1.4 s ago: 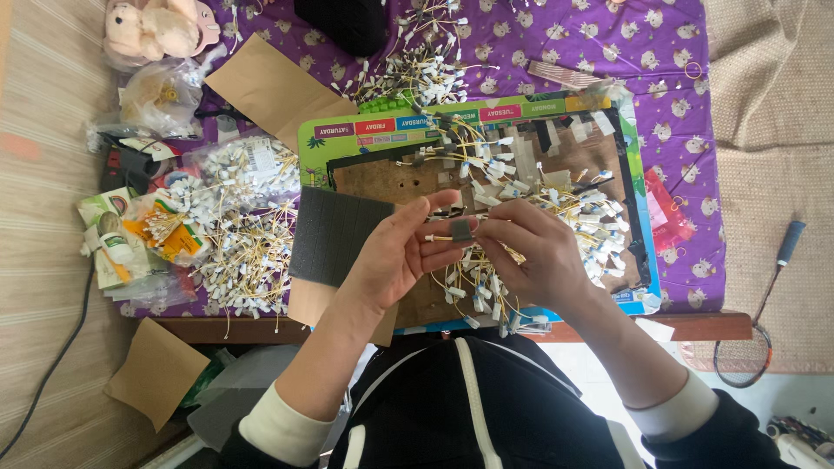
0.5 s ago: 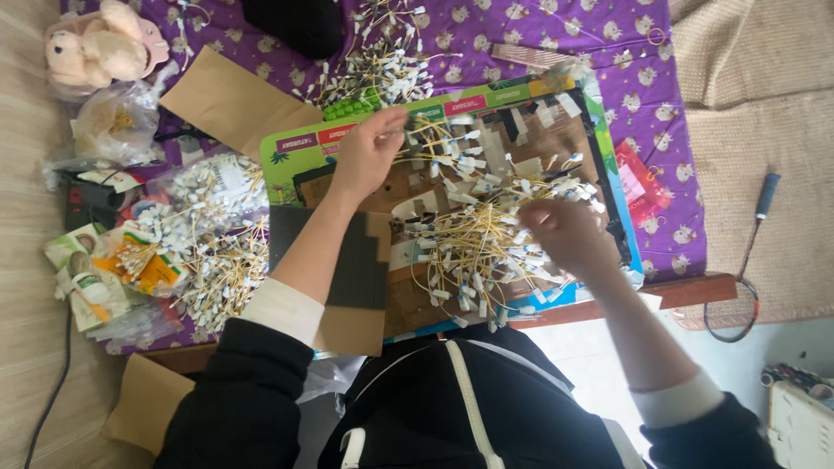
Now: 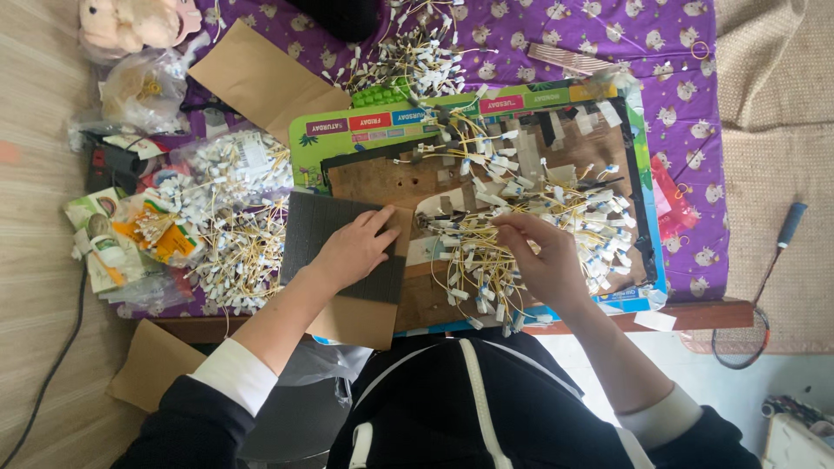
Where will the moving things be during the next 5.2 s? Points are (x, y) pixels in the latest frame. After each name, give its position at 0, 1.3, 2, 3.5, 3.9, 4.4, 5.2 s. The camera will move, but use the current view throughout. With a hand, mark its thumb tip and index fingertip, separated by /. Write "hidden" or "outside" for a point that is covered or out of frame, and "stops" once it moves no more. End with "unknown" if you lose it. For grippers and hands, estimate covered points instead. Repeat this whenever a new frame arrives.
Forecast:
yellow wire with white connectors: (487, 223) (445, 218) (445, 217) (445, 219) (448, 220) (440, 220) (455, 228)
small dark foam strip: hidden (426, 237) (442, 231) (443, 224) (445, 220) (436, 217) (451, 226)
left hand: (384, 260)/(396, 232) (421, 250)/(421, 243) (438, 240)/(436, 237) (433, 229)/(433, 234) (437, 224)/(442, 238) (398, 198)/(450, 212) (423, 224)/(439, 190)
right hand: (503, 232)/(496, 222) (456, 230)/(446, 193) (456, 228)/(450, 202) (455, 227)/(451, 212) (456, 223)/(458, 215) (461, 230)/(460, 222) (471, 236)/(472, 227)

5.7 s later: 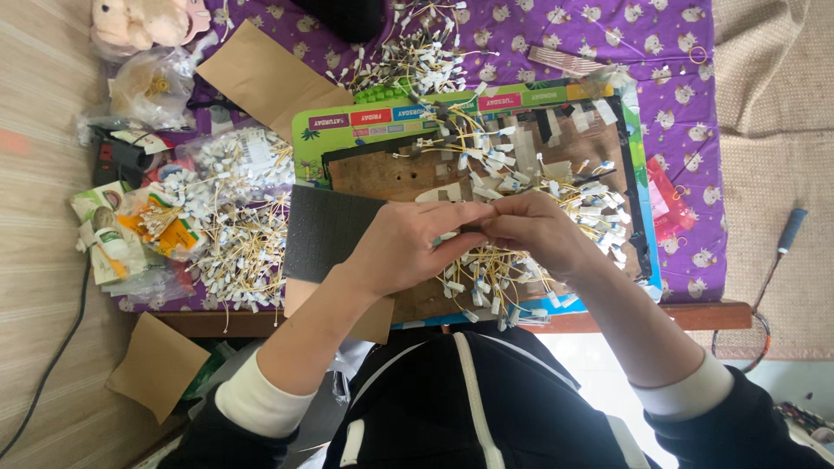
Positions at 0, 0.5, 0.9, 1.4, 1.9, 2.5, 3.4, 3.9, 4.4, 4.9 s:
yellow wire with white connectors: (474, 228) (502, 208) (451, 118) hidden hidden hidden hidden hidden hidden hidden
small dark foam strip: (470, 228) (498, 208) (444, 121) hidden hidden hidden hidden hidden hidden hidden
yellow wire with white connectors: hidden hidden hidden (523, 254) (478, 196) (432, 201) (443, 202) (443, 208) (443, 211) (442, 202)
small dark foam strip: hidden hidden hidden hidden hidden (391, 216) (456, 220) (444, 219) (439, 207) (436, 193)
left hand: (480, 243)/(489, 207) (501, 222)/(522, 171) (442, 126)/(451, 118) (388, 279)/(396, 245) (394, 274)/(387, 251) (391, 234)/(379, 227) (446, 232)/(443, 220) (441, 230)/(445, 230) (439, 216)/(443, 227) (388, 186)/(448, 205)
right hand: (489, 223)/(481, 235) (517, 214)/(514, 219) (535, 213)/(539, 205) (516, 249)/(517, 246) (487, 205)/(481, 190) (436, 202)/(431, 201) (453, 207)/(449, 178) (455, 215)/(451, 188) (454, 216)/(452, 204) (460, 204)/(459, 198)

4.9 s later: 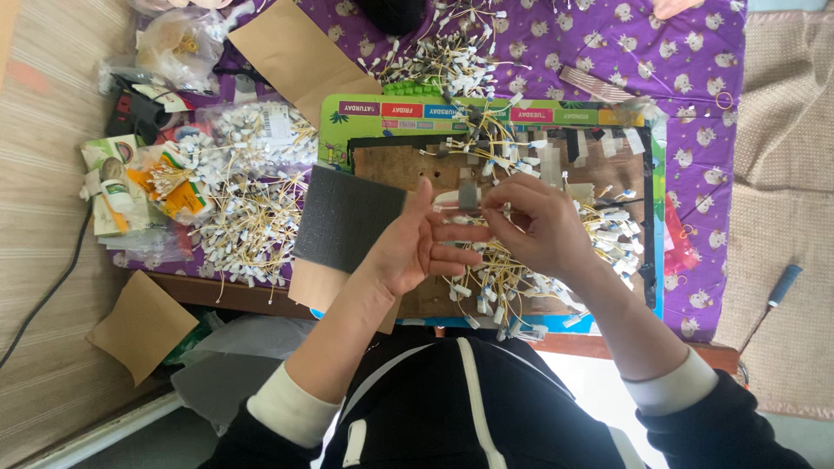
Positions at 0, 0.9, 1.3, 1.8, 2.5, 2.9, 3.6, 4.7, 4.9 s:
yellow wire with white connectors: (472, 207) (495, 225) (510, 222) hidden hidden hidden hidden hidden hidden
small dark foam strip: (468, 197) (492, 222) (503, 220) hidden hidden hidden hidden hidden hidden
yellow wire with white connectors: hidden hidden hidden hidden (527, 218) (466, 209) (464, 197) (470, 211) (467, 212)
small dark foam strip: hidden hidden hidden hidden hidden hidden (391, 189) (463, 222) (464, 213)
left hand: (420, 183)/(475, 210) (472, 218)/(487, 188) (502, 225)/(510, 210) (414, 187)/(423, 177) (389, 218)/(390, 195) (402, 216)/(392, 188) (387, 203)/(381, 199) (460, 231)/(456, 234) (462, 222)/(458, 232)
right hand: (490, 211)/(490, 205) (510, 235)/(513, 227) (522, 234)/(518, 235) (565, 209)/(565, 207) (516, 211)/(514, 203) (479, 209)/(479, 202) (488, 204)/(474, 190) (483, 225)/(478, 192) (482, 223)/(475, 197)

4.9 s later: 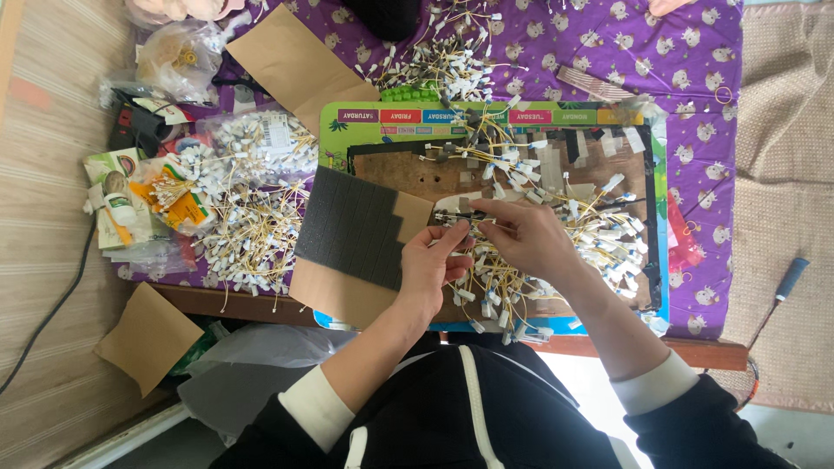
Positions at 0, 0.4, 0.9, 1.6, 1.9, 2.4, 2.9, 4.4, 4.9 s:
yellow wire with white connectors: (467, 216) (474, 216) (493, 221) (491, 236) (494, 246) (471, 121) hidden hidden hidden
small dark foam strip: (464, 216) (468, 222) (487, 229) (490, 232) (490, 246) (466, 120) hidden hidden hidden
left hand: (462, 226)/(458, 235) (455, 227)/(473, 249) (470, 220)/(489, 210) (484, 247)/(485, 185) (495, 263)/(506, 211) (465, 130)/(465, 116) (381, 219)/(399, 198) (450, 242)/(448, 241) (462, 233)/(460, 237)
right hand: (482, 227)/(474, 201) (487, 212)/(484, 202) (505, 225)/(503, 215) (509, 239)/(510, 238) (505, 249)/(504, 256) (603, 213)/(598, 207) (573, 185)/(575, 178) (487, 222)/(472, 196) (486, 221)/(474, 195)

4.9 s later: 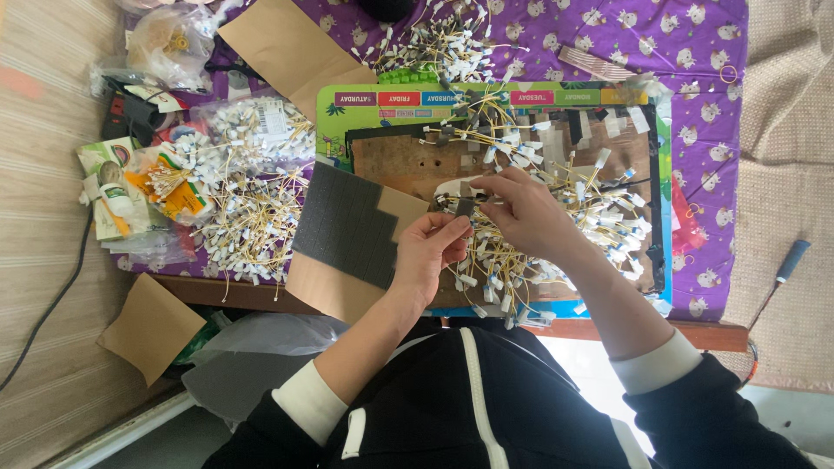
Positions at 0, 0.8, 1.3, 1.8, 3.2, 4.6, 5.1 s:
black foam sheet on brown backing paper: (353, 244) (353, 244) (353, 244) (353, 244) (354, 258) (378, 257) (377, 258)
yellow wire with white connectors: (469, 198) (471, 195) (478, 211) (493, 220) hidden hidden hidden
small dark foam strip: (464, 208) (467, 193) (473, 213) (489, 220) hidden hidden hidden
yellow wire with white connectors: hidden hidden hidden hidden (613, 128) (459, 201) (460, 197)
small dark foam strip: hidden hidden hidden hidden hidden (379, 202) (421, 181)
left hand: (462, 221)/(460, 225) (430, 188)/(476, 206) (480, 227)/(484, 200) (477, 230)/(483, 176) (361, 211)/(369, 195) (386, 209)/(369, 191) (435, 197)/(414, 188)
right hand: (486, 208)/(474, 181) (490, 198)/(489, 192) (496, 216)/(499, 212) (509, 227)/(511, 226) (623, 124)/(621, 106) (461, 207)/(456, 203) (467, 205)/(459, 199)

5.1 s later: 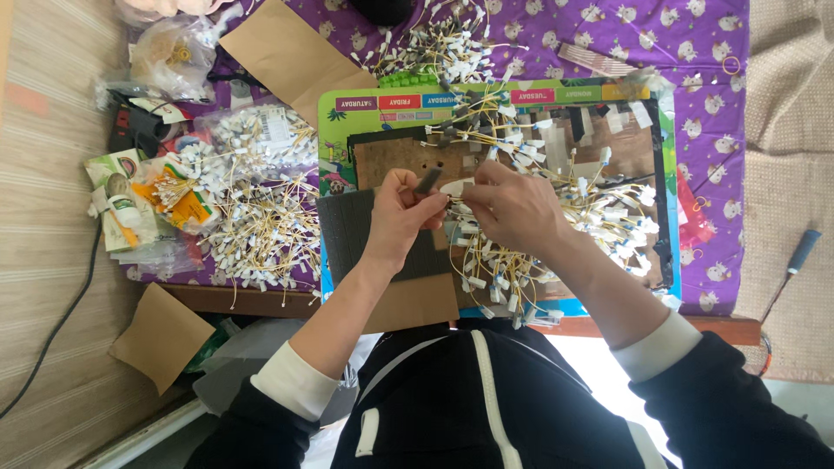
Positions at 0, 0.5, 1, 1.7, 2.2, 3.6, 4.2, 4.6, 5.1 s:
yellow wire with white connectors: (467, 197) (471, 205) (471, 200) (470, 203) (481, 197) (482, 254) (440, 138) hidden hidden
small dark foam strip: (427, 181) (415, 185) (463, 212) (466, 205) (476, 184) (472, 255) (434, 137) hidden hidden
yellow wire with white connectors: hidden hidden hidden hidden hidden hidden hidden (601, 157) (466, 199)
left hand: (441, 197)/(421, 189) (422, 207)/(404, 196) (463, 228)/(454, 228) (466, 209)/(453, 224) (430, 185)/(477, 197) (503, 256)/(516, 236) (422, 147)/(424, 130) (354, 217)/(365, 187) (361, 219)/(365, 194)
right hand: (474, 205)/(466, 199) (478, 213)/(466, 190) (480, 210)/(478, 193) (484, 216)/(478, 198) (497, 197)/(497, 191) (506, 253)/(499, 265) (565, 192)/(560, 181) (584, 144)/(584, 143) (473, 201)/(468, 195)

